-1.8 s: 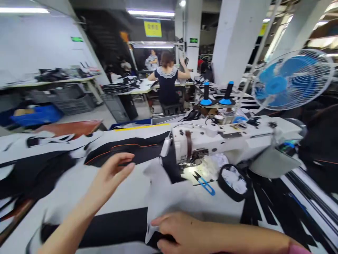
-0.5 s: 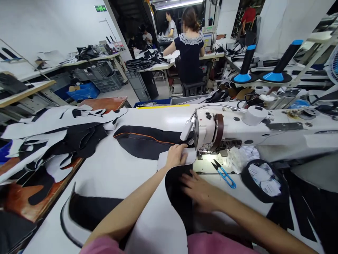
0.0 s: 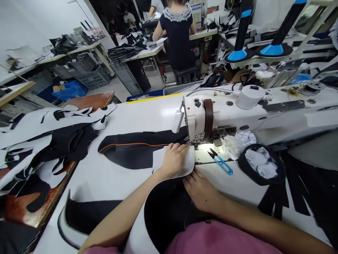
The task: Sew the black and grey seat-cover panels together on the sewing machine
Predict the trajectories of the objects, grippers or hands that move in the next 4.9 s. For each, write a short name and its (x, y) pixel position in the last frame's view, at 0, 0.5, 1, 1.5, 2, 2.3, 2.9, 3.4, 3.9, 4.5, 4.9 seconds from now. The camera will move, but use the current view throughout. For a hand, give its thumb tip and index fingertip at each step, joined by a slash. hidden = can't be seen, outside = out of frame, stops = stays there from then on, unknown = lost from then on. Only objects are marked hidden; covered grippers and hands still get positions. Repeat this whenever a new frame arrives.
black seat-cover panel with orange piping: (137, 150) (136, 152) (140, 148) (145, 146) (143, 146) (143, 145) (143, 138) (142, 134) (143, 131) (140, 130) (135, 134)
rectangular grey fabric panel: (148, 194) (153, 184) (158, 180) (162, 182) (165, 184) (165, 184) (173, 185) (176, 167) (174, 157) stops
white printed label: hidden hidden hidden hidden hidden hidden hidden hidden hidden (252, 155) (259, 154)
left hand: (186, 154)/(190, 147) (186, 156)/(192, 148) (193, 152)/(197, 148) (196, 150)/(198, 149) (201, 159)/(198, 152) (195, 160)/(198, 156) (192, 164)/(198, 157) (193, 165)/(198, 157) (194, 160)/(197, 154) (198, 152)/(197, 151) (196, 152)/(197, 151)
right hand: (187, 187)/(182, 177) (190, 183)/(181, 174) (191, 186)/(183, 173) (197, 178)/(188, 170) (196, 180)/(187, 172) (194, 182)/(186, 172) (194, 186)/(188, 178) (194, 185)/(188, 178) (200, 182)/(192, 178) (257, 151)/(257, 152) (267, 153)/(263, 158)

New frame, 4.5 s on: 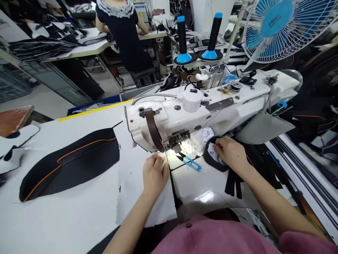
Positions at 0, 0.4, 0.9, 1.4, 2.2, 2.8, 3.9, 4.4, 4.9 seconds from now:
black seat-cover panel with orange piping: (74, 164) (68, 169) (70, 166) (73, 164) (90, 155) (97, 150) (67, 169) stops
rectangular grey fabric panel: (138, 180) (137, 179) (139, 176) (137, 174) (136, 180) (138, 173) stops
white printed label: (213, 150) (217, 149) (164, 155) hidden hidden hidden hidden hidden hidden
short black fabric strip: hidden hidden hidden hidden hidden (242, 153) (170, 188) stops
left hand: (167, 162)/(165, 161) (165, 163)/(165, 161) (164, 170)/(165, 157) (162, 166)/(169, 159) (164, 161)/(166, 154) (165, 162)/(166, 155) (176, 173)/(183, 181) (169, 179)/(180, 175) (170, 173)/(172, 180)
right hand: (216, 145)/(217, 146) (222, 147)/(221, 151) (165, 158)/(167, 163) (169, 176)/(164, 177) unknown

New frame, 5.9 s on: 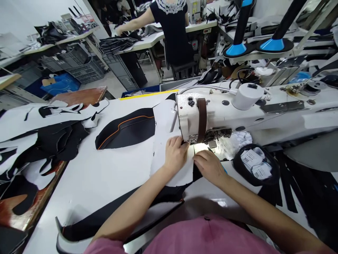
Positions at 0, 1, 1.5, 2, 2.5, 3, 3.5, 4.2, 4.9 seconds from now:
black seat-cover panel with orange piping: (128, 130) (130, 127) (131, 120) (129, 119) (134, 134) (134, 137) (134, 141) (130, 176) (134, 179)
rectangular grey fabric panel: (165, 141) (165, 126) (165, 115) (164, 115) (163, 124) (153, 126) (144, 127) (155, 152) (141, 156)
curved grey fabric panel: hidden hidden hidden hidden hidden (11, 152) (28, 125) (137, 122) (145, 135)
left hand: (189, 147)/(189, 146) (187, 167)/(191, 158) (179, 148)/(180, 145) (185, 147)/(188, 145) (128, 126)/(125, 121) (52, 127)/(52, 128) (63, 116)/(67, 119) (151, 142)/(160, 136) (184, 151)/(189, 148)
right hand: (194, 161)/(193, 164) (165, 188)/(162, 169) (165, 166)/(162, 156) (165, 166)/(162, 157) (166, 166)/(165, 157) unknown

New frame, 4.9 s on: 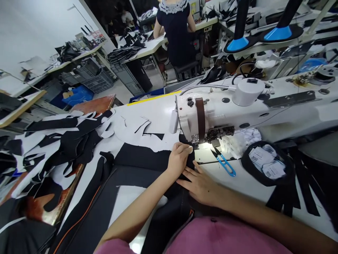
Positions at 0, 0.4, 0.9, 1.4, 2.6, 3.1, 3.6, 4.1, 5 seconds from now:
black seat-cover panel with orange piping: (143, 180) (145, 179) (147, 177) (147, 177) (151, 181) (154, 183) (148, 177) (143, 179) (143, 179)
curved grey fabric panel: (151, 138) (153, 138) (155, 138) (153, 138) (153, 139) (152, 142) (153, 147) stops
blue thread snips: (224, 162) (224, 162) (224, 162) (224, 162) (224, 162) (224, 162) (219, 159) (268, 193) (254, 184)
small white tag: hidden hidden hidden hidden hidden hidden hidden (229, 143) (194, 168)
left hand: (189, 151)/(194, 149) (190, 151)/(196, 148) (194, 149)/(198, 148) (188, 148)/(196, 147) (192, 149)/(193, 150) (188, 151)/(193, 149) (198, 155)/(198, 153) (228, 149)/(226, 151) (194, 167)/(192, 166)
right hand: (187, 190)/(176, 182) (188, 190)/(177, 181) (193, 186)/(181, 177) (194, 185)/(183, 177) (198, 173)/(186, 165) (198, 176)/(194, 174) (222, 170)/(213, 162) (234, 183)/(231, 173) (197, 169)/(198, 174)

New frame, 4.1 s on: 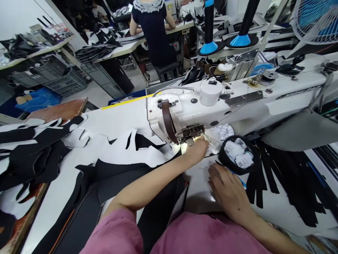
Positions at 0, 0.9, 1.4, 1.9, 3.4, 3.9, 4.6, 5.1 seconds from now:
black seat-cover panel with orange piping: (124, 185) (124, 185) (125, 190) (124, 185) (143, 207) (147, 214) (127, 224) (142, 207)
rectangular grey fabric panel: (121, 169) (121, 169) (127, 165) (128, 165) (122, 153) (128, 146) (128, 142) (128, 142)
curved grey fabric panel: (135, 153) (135, 153) (135, 153) (136, 152) (132, 161) (137, 166) (129, 165) (131, 164)
blue thread snips: (240, 182) (233, 175) stops
small white tag: (208, 140) (174, 170) (184, 150) hidden hidden hidden hidden hidden
left hand: (208, 146)/(206, 149) (172, 169)/(172, 168) (178, 161)/(181, 163) (173, 150)/(175, 145) (176, 155)/(178, 156) (179, 153)/(179, 157) (140, 187)/(150, 183) (173, 155)/(177, 149)
right hand: (213, 178)/(210, 169) (176, 171)/(178, 175) (183, 147)/(181, 144) (183, 154)/(180, 154) (188, 166)/(187, 170) (186, 158)/(187, 163) (184, 150)/(182, 155) (185, 162)/(180, 161)

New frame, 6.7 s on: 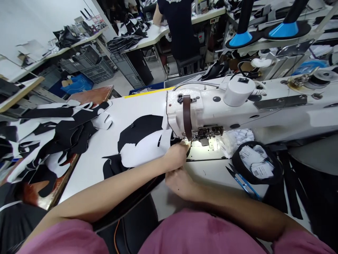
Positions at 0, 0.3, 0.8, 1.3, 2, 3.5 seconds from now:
black seat-cover panel with orange piping: (137, 194) (140, 199) (140, 202) (142, 192) (138, 173) (136, 156)
rectangular grey fabric panel: (142, 130) (139, 131) (139, 134) (138, 134) (139, 133) (132, 133)
curved grey fabric panel: (147, 150) (147, 154) (150, 155) (156, 149) (158, 160) (158, 181)
left hand: (181, 153)/(187, 153) (185, 153)/(188, 155) (185, 160)/(187, 157) (185, 149)/(184, 149) (185, 162)/(188, 155) (186, 159)/(188, 150)
right hand: (175, 175)/(170, 172) (176, 178)/(175, 172) (177, 180)/(171, 174) (180, 176)/(178, 166) (180, 178)/(178, 171) (188, 168)/(186, 159)

